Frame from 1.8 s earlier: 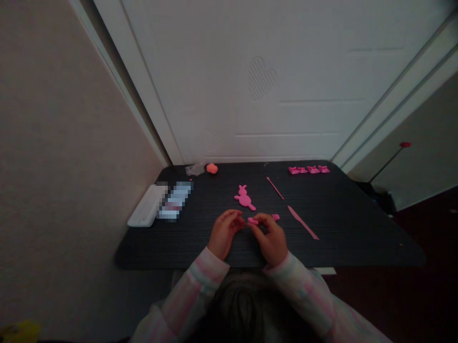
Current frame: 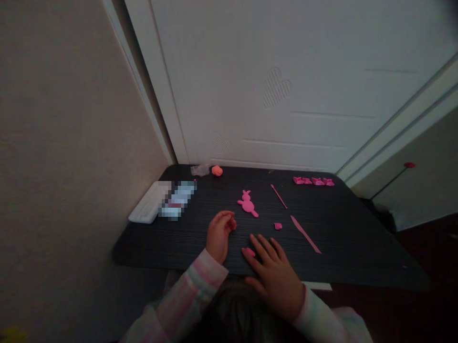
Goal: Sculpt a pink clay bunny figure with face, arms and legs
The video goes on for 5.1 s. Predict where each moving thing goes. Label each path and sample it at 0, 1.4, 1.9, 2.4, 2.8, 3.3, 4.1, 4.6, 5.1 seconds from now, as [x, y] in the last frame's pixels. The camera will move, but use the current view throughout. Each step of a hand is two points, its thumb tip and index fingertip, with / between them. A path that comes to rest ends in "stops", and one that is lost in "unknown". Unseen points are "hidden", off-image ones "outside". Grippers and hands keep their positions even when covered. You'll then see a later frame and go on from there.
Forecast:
oval pink clay piece: [250, 252] [249, 243] [249, 241] [250, 239] [250, 237] [251, 236] [251, 239] [252, 238] [252, 232]
left hand: [232, 216]/[233, 215] [233, 216]/[234, 216] [233, 216]/[235, 215] [233, 216]/[235, 215] [233, 216]/[235, 215] [233, 216]/[234, 216] [243, 223]/[246, 222] [253, 243]/[258, 234] [252, 234]/[254, 230]
right hand: [251, 269]/[244, 245] [245, 275]/[245, 242] [250, 268]/[247, 238] [251, 269]/[244, 240] [251, 267]/[243, 241] [255, 259]/[248, 235] [249, 248]/[255, 239] [260, 243]/[257, 234] [301, 227]/[303, 230]

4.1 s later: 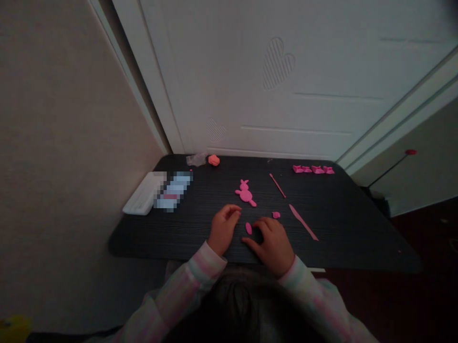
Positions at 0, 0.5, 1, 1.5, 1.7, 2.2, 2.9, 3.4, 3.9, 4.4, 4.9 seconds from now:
oval pink clay piece: [248, 229] [249, 227] [250, 222] [250, 223] [250, 224] [250, 224] [242, 208] stops
pink plastic clay knife: [303, 222] [303, 222] [299, 217] [286, 218] [264, 223] [260, 225] [297, 211] [294, 210] [294, 210] [291, 211] [287, 210]
left hand: [240, 213]/[243, 212] [250, 232]/[256, 224] [249, 224]/[251, 220] [248, 224]/[250, 220] [249, 225]/[250, 221] [250, 226]/[249, 222] [245, 209]/[240, 208] [241, 213]/[240, 204] [240, 208]/[242, 203] [240, 207]/[241, 202] [243, 209]/[241, 202]
right hand: [246, 237]/[252, 228] [257, 232]/[254, 223] [299, 216]/[301, 219] [284, 224]/[283, 216] [268, 230]/[262, 223] [264, 232]/[257, 224] [296, 215]/[298, 215] [294, 215]/[294, 215] [292, 214]/[294, 215] [294, 210]/[296, 208] [255, 196]/[248, 195]

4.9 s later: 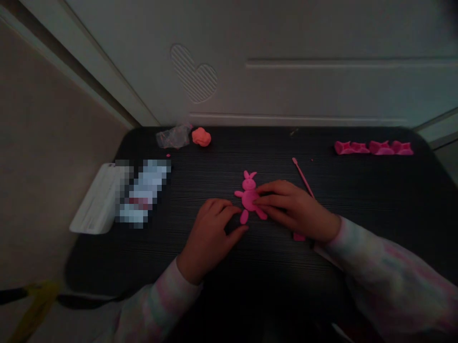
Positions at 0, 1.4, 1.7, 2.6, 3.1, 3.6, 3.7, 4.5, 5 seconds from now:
pink clay bunny: [250, 195] [250, 195] [250, 195] [250, 195] [250, 196] [250, 196] [251, 195] [267, 190] [265, 191]
oval pink clay piece: [244, 216] [244, 215] [244, 215] [245, 216] [246, 216] [245, 216] [243, 216] [251, 207] [252, 207]
left hand: [244, 228]/[242, 214] [244, 223]/[243, 213] [241, 226]/[243, 212] [243, 223]/[248, 210] [244, 225]/[249, 218] [246, 220]/[245, 215] [245, 220]/[246, 216] [256, 209]/[255, 205] [256, 211]/[254, 206]
right hand: [265, 210]/[253, 206] [259, 209]/[249, 205] [259, 209]/[250, 205] [259, 210]/[249, 205] [259, 209]/[250, 204] [252, 207]/[254, 194] [253, 207]/[255, 194] [260, 201]/[258, 185] [259, 204]/[257, 188]

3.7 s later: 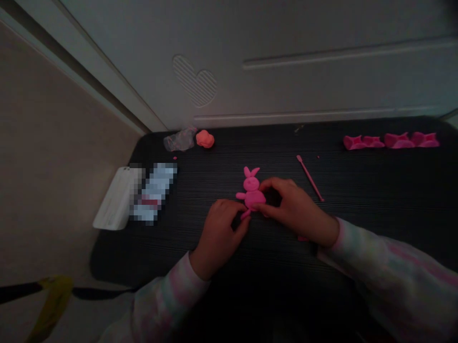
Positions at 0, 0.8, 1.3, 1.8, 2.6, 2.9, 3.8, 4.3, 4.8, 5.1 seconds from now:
pink clay bunny: [253, 194] [267, 188] stops
oval pink clay piece: [245, 214] [252, 205] [253, 206] [253, 206] stops
left hand: [247, 218]/[249, 215] [256, 208]/[256, 204] [257, 209]/[256, 205] [257, 208]/[256, 205] [256, 207]/[255, 204] [256, 206]/[255, 204] [256, 204]/[255, 204] [255, 206]/[251, 196] [254, 210]/[253, 200] [254, 208]/[255, 203]
right hand: [255, 206]/[257, 193] [260, 200]/[258, 184] [260, 203]/[258, 187] [258, 204]/[256, 186] [259, 204]/[258, 186] [258, 203]/[256, 186] [259, 201]/[256, 183] [261, 199]/[261, 184] stops

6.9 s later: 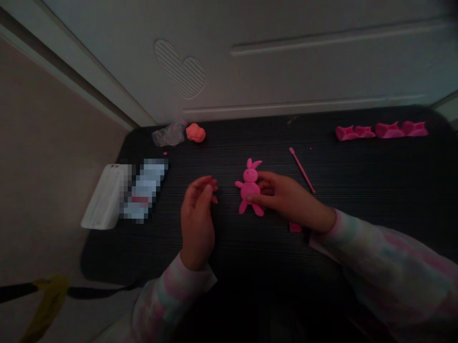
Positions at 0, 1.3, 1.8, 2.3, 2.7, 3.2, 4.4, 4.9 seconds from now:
pink clay bunny: [250, 188] [253, 183] [253, 214] [256, 207] [250, 197] [252, 197] [233, 190] [227, 194]
oval pink clay piece: [243, 207] [261, 204] [247, 242] [243, 227] [244, 221] [244, 220] hidden hidden
left hand: [212, 187]/[213, 178] [239, 197]/[226, 177] [251, 213]/[246, 193] [251, 210]/[249, 197] [243, 203]/[241, 195] [239, 198]/[237, 194] [243, 203]/[239, 196] [243, 205]/[241, 199]
right hand: [248, 198]/[246, 185] [258, 194]/[259, 182] [262, 196]/[255, 186] [265, 188]/[259, 181] [256, 197]/[250, 187] [252, 203]/[251, 203] [247, 211]/[246, 213] [247, 208]/[248, 209]

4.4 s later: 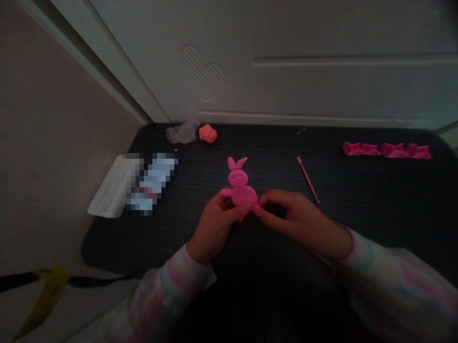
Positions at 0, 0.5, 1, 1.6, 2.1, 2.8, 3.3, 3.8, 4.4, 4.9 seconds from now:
pink clay bunny: [242, 191] [237, 194] [234, 193] [234, 188] [238, 189] [236, 189] [233, 187] [231, 187] [250, 197] [255, 199]
oval pink clay piece: hidden hidden hidden [246, 211] [247, 214] [245, 214] [241, 213] [238, 211] [241, 225] [245, 216]
left hand: [251, 204]/[247, 197] [252, 206]/[251, 200] [249, 203]/[248, 200] [246, 196]/[244, 193] [248, 198]/[246, 195] [246, 197]/[244, 193] [243, 195]/[240, 193] [241, 194]/[238, 192] [257, 211]/[253, 200] [231, 197]/[239, 191]
right hand: [255, 212]/[253, 215] [255, 210]/[255, 211] [255, 208]/[253, 208] [257, 207]/[256, 197] [257, 209]/[258, 205] [256, 211]/[257, 200] [257, 210]/[258, 203] [255, 212]/[258, 203] [257, 203]/[253, 196] [263, 196]/[266, 201]

